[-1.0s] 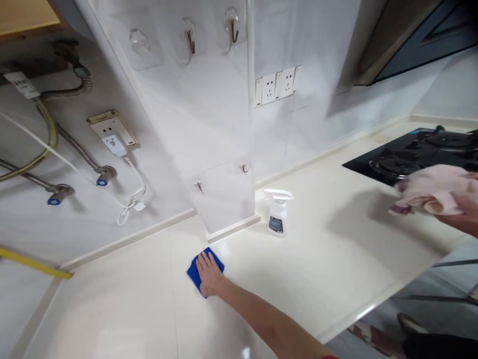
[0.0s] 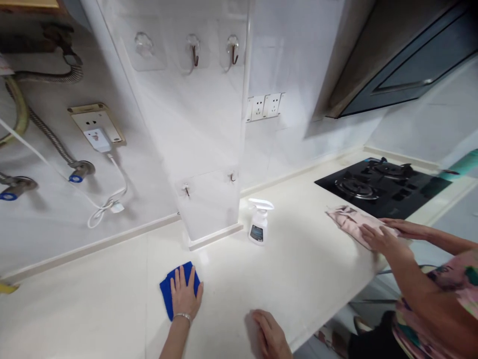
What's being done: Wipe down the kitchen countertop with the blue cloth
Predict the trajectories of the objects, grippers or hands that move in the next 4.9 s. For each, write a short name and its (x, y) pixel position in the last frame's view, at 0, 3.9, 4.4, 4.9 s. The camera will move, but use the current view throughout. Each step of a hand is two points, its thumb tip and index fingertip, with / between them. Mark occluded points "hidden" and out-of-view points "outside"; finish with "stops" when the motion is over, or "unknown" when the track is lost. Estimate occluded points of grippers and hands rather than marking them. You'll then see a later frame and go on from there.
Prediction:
blue cloth: (179, 289) hidden hidden (117, 338)
right hand: (262, 330)/(251, 317) (300, 300)/(295, 296) stops

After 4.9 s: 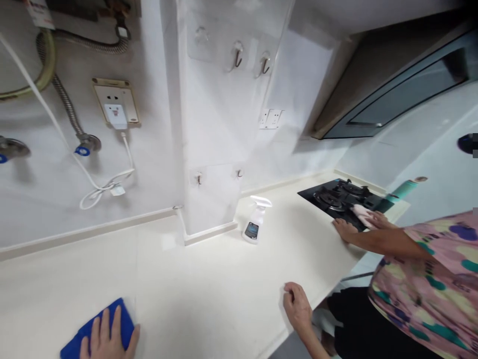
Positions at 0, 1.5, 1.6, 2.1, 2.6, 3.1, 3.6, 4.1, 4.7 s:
blue cloth: (99, 335) (164, 239) (164, 247) (171, 289) (167, 286) (158, 258) (164, 227) (164, 232) (183, 293)
left hand: (134, 330)/(116, 310) (177, 235)/(176, 226) (179, 242)/(177, 233) (185, 290)/(187, 272) (186, 277)/(182, 260) (172, 247)/(169, 238) (177, 218)/(177, 216) (178, 227)/(176, 219) (204, 293)/(200, 270)
right hand: (290, 295)/(286, 290) (286, 290)/(285, 288) (288, 290)/(285, 287) (289, 291)/(283, 279) stops

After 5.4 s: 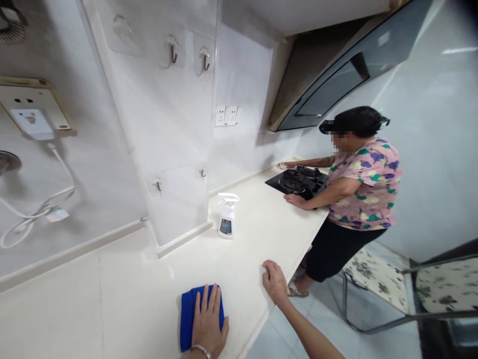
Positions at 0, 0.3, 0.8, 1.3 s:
blue cloth: (200, 315) (201, 306) (205, 301) (205, 316)

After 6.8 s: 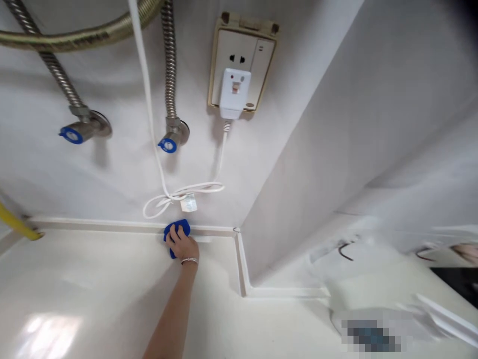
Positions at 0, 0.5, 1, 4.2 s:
blue cloth: (177, 235) (213, 241) (217, 284) (221, 243)
left hand: (185, 237)/(179, 226) (216, 247)/(224, 235) (227, 302)/(235, 279) (234, 247)/(233, 238)

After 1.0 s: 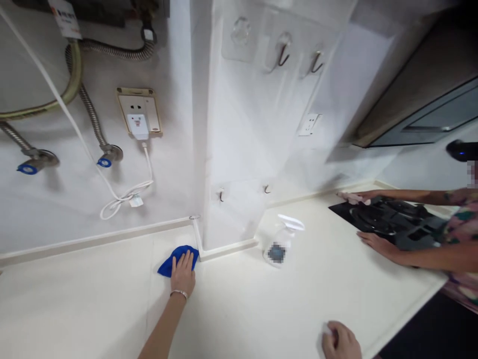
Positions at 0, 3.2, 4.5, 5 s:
blue cloth: (178, 260) (181, 233) (257, 321) (236, 261)
left hand: (188, 270)/(193, 253) (192, 232)/(191, 226) (268, 333)/(270, 309) (243, 263)/(241, 251)

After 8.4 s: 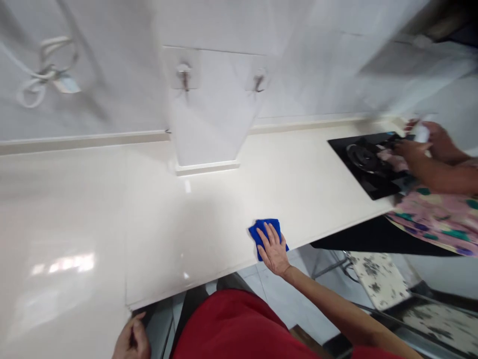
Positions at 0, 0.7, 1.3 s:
blue cloth: (267, 236) (137, 275) (265, 232)
left hand: (135, 323)/(137, 315) (128, 335)/(142, 328) (170, 330)/(176, 321)
right hand: (259, 246)/(257, 229) (141, 294)/(124, 289) (256, 238)/(256, 223)

